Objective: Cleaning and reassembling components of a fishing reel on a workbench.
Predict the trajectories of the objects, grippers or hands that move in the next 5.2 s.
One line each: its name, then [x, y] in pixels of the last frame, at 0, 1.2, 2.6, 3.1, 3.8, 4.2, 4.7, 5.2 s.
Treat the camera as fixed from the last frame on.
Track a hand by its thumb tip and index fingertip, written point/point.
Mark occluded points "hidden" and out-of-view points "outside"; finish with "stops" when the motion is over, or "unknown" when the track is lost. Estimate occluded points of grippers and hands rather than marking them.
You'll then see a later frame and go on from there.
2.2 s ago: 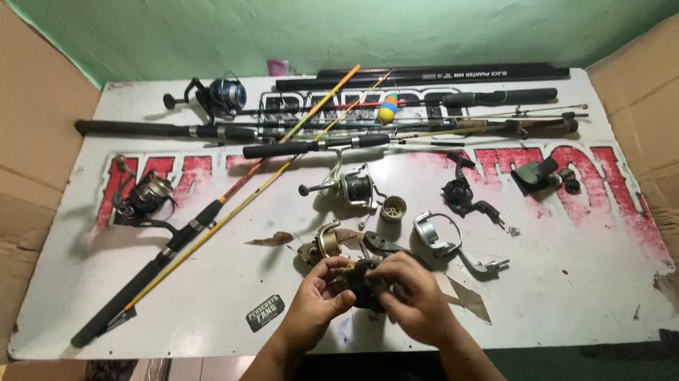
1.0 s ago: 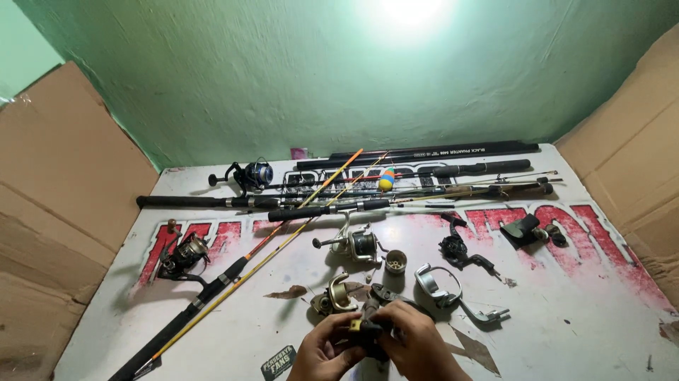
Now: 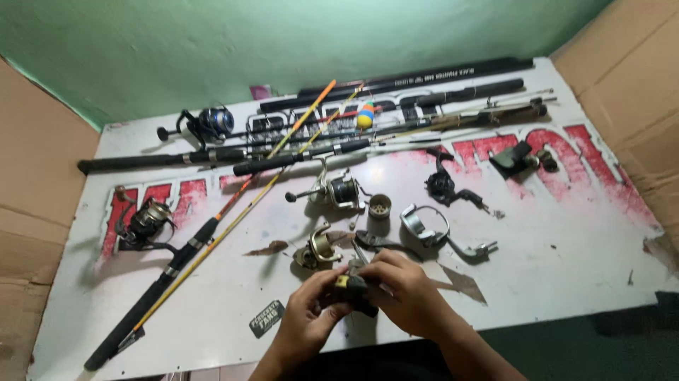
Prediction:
black reel rotor: [353, 292] [317, 291] [317, 295] [339, 284] [346, 269] stops
olive-grey cleaning cloth: [376, 284] [356, 264] [348, 283] [410, 267] [382, 270] stops
gold reel body: [306, 257] [306, 257] [306, 257] hidden hidden [310, 284] [291, 281] [299, 284]
gold reel rotor: [323, 247] [323, 247] [323, 247] [323, 247] [321, 264] [320, 271] [297, 267] [298, 266]
beige metal reel spool: [379, 206] [379, 206] [379, 206] [379, 206] [379, 206] [365, 213] [367, 227] [369, 239]
left hand: [349, 303]/[346, 269] [303, 295]/[314, 272] [306, 298]/[309, 284] [351, 294]/[337, 271] [354, 283]/[334, 255] [326, 299]/[307, 262] [310, 285]/[287, 267] [292, 290]/[289, 271]
right hand: [364, 285]/[360, 275] [367, 283]/[360, 280] [355, 303]/[350, 293] [434, 267]/[429, 258] [370, 249]/[371, 221] [373, 245]/[373, 217] [375, 258]/[378, 228] [371, 263]/[372, 238]

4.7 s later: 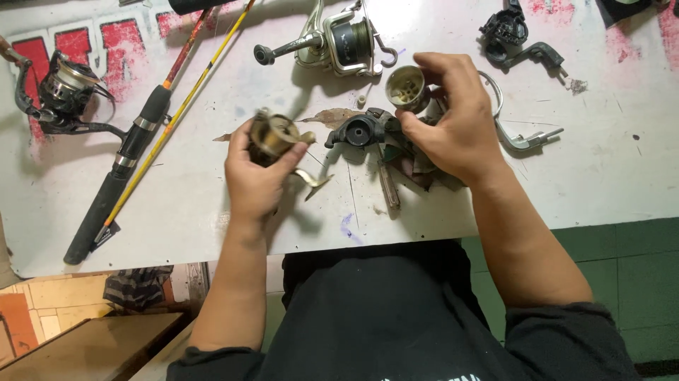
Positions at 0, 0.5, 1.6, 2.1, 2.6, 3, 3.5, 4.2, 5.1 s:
gold reel body: [272, 157] [281, 166] [289, 163] [307, 179] [305, 181] [302, 183] [303, 185] [303, 185] [292, 190]
gold reel rotor: [278, 134] [276, 138] [303, 144] [329, 172] [328, 176] [325, 178] [327, 181] [328, 180] [304, 170]
left hand: [305, 147]/[270, 119] [277, 163]/[272, 127] [299, 167]/[293, 125] [330, 196]/[320, 145] [333, 199]/[320, 149] [327, 200]/[318, 147] [327, 200]/[323, 149] [329, 199]/[318, 149] [294, 193]/[298, 150]
right hand: [405, 111]/[418, 58] [396, 112]/[403, 71] [364, 80]/[371, 61] [347, 179]/[349, 156] [349, 176]/[348, 162] [347, 178]/[346, 163] [345, 187]/[347, 171] [348, 181]/[344, 167] [368, 179]/[363, 181]

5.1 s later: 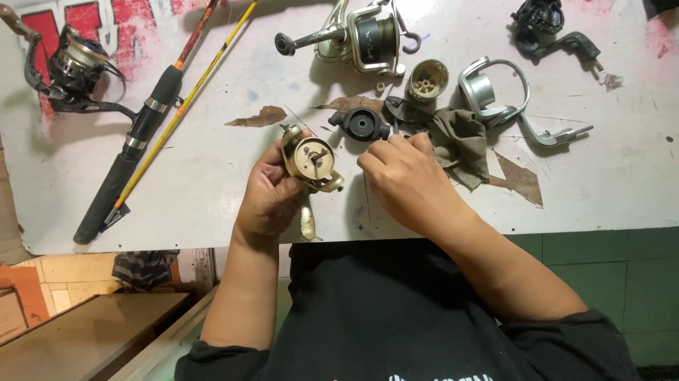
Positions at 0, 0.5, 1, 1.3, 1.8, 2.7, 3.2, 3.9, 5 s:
gold reel body: [301, 180] [314, 178] [303, 188] [313, 204] [320, 198] [319, 199] [321, 201] [321, 198] [301, 169]
gold reel rotor: [313, 159] [340, 169] [315, 166] [328, 179] [339, 173] [339, 184] [341, 189] [346, 188] [391, 150]
left hand: [303, 183]/[306, 137] [336, 192]/[329, 144] [299, 185]/[299, 138] [310, 200]/[318, 148] [320, 191]/[329, 148] [322, 200]/[336, 155] [324, 205]/[335, 159] [324, 205]/[334, 156] [299, 180]/[301, 144]
right hand: [378, 169]/[374, 171] [336, 190]/[337, 140] [377, 166]/[376, 169] [378, 167]/[378, 169] [375, 156]/[373, 153] [353, 191]/[354, 173] [355, 195]/[356, 178] [370, 192]/[368, 184] [394, 167]/[397, 127]

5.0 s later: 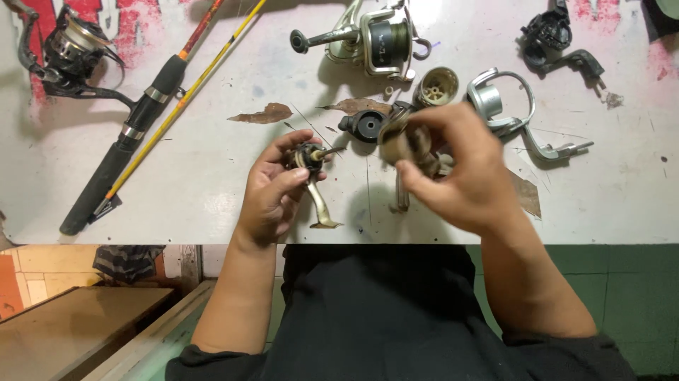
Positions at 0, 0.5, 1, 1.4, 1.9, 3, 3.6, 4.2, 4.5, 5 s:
olive-grey cleaning cloth: [476, 139] [476, 139] [465, 141] [451, 144] [543, 124] [395, 190] [393, 182] [390, 194] [412, 182] [400, 183]
gold reel body: [308, 161] [303, 164] [316, 164] [337, 164] [326, 165] [329, 168] [340, 159] [337, 167] [351, 175] [346, 182]
gold reel rotor: [403, 144] [364, 165] stops
left hand: [305, 172]/[308, 136] [292, 177]/[298, 128] [300, 173]/[311, 129] [320, 177]/[335, 129] [304, 152]/[351, 141] [305, 156]/[347, 139] [318, 158]/[349, 135] [315, 177]/[340, 143] [333, 185]/[357, 146] [323, 182]/[352, 148]
right hand: [404, 162]/[410, 122] [381, 166]/[387, 133] [430, 161]/[435, 137] [453, 152]/[454, 138] [545, 117]/[555, 106] [370, 190]/[368, 178] [371, 183]/[370, 171] [382, 179]/[383, 166] [403, 168]/[402, 150] [381, 187]/[373, 171]

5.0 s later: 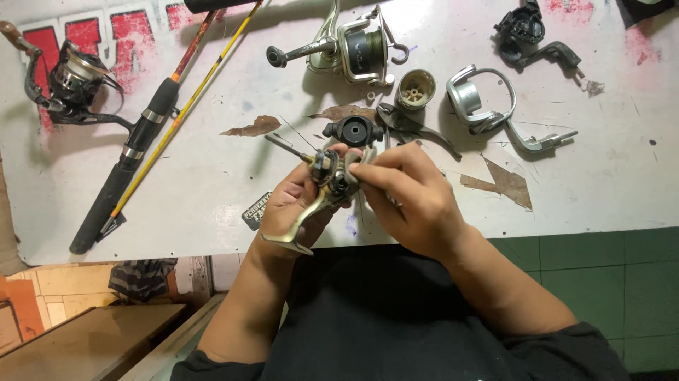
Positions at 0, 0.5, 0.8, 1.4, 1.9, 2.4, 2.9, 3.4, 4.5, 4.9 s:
olive-grey cleaning cloth: [359, 163] [374, 176] [369, 165] [410, 158] [466, 144] [369, 170] [368, 159] [359, 177] [359, 164] [388, 141]
gold reel body: [335, 180] [339, 186] [340, 176] [346, 171] [322, 156] [335, 161] [350, 158] [342, 155] [333, 159] [332, 163]
left hand: [312, 180]/[341, 149] [316, 187]/[349, 159] [322, 177]/[347, 144] [351, 193]/[334, 146] [324, 164]/[316, 153] [326, 158]/[321, 160] [339, 175]/[330, 158] [327, 177]/[320, 157] [328, 181]/[307, 153] [325, 180]/[312, 140]
right hand: [365, 181]/[356, 166] [387, 173]/[378, 161] [379, 174]/[366, 164] [431, 152]/[432, 137] [491, 116]/[511, 108] [369, 171]/[373, 160] [375, 163]/[376, 154] [370, 174]/[355, 174] [359, 173]/[349, 166] [399, 149]/[396, 142]

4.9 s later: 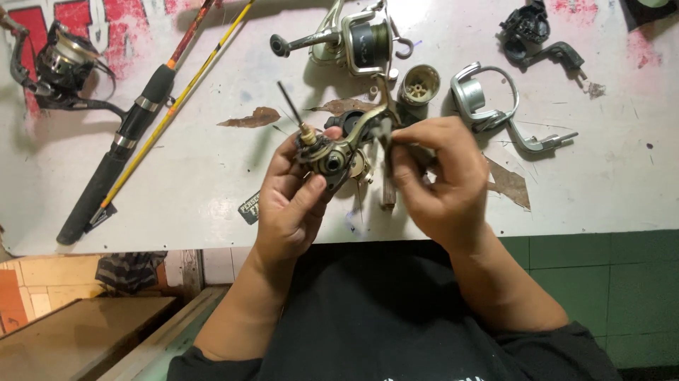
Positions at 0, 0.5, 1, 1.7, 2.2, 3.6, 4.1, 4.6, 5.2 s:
olive-grey cleaning cloth: [388, 138] [415, 147] [420, 148] [387, 195] [380, 164] [397, 185] [401, 173] [391, 173] [373, 169]
gold reel body: [329, 159] [330, 161] [318, 155] [322, 159] [341, 178] [351, 172] [339, 176] stops
left hand: [322, 177]/[309, 135] [319, 175]/[316, 131] [329, 171]/[310, 135] [321, 173]/[318, 129] [325, 180]/[340, 141] [316, 179]/[343, 148] [325, 189]/[341, 154] [329, 191]/[346, 156] [331, 192]/[335, 149]
right hand: [399, 146]/[396, 140] [394, 146]/[409, 113] [419, 150]/[436, 142] [386, 192]/[391, 177] [383, 181]/[384, 168] [375, 181]/[377, 169] [388, 172]/[391, 157] [384, 171]/[383, 159] [377, 170]/[374, 159]

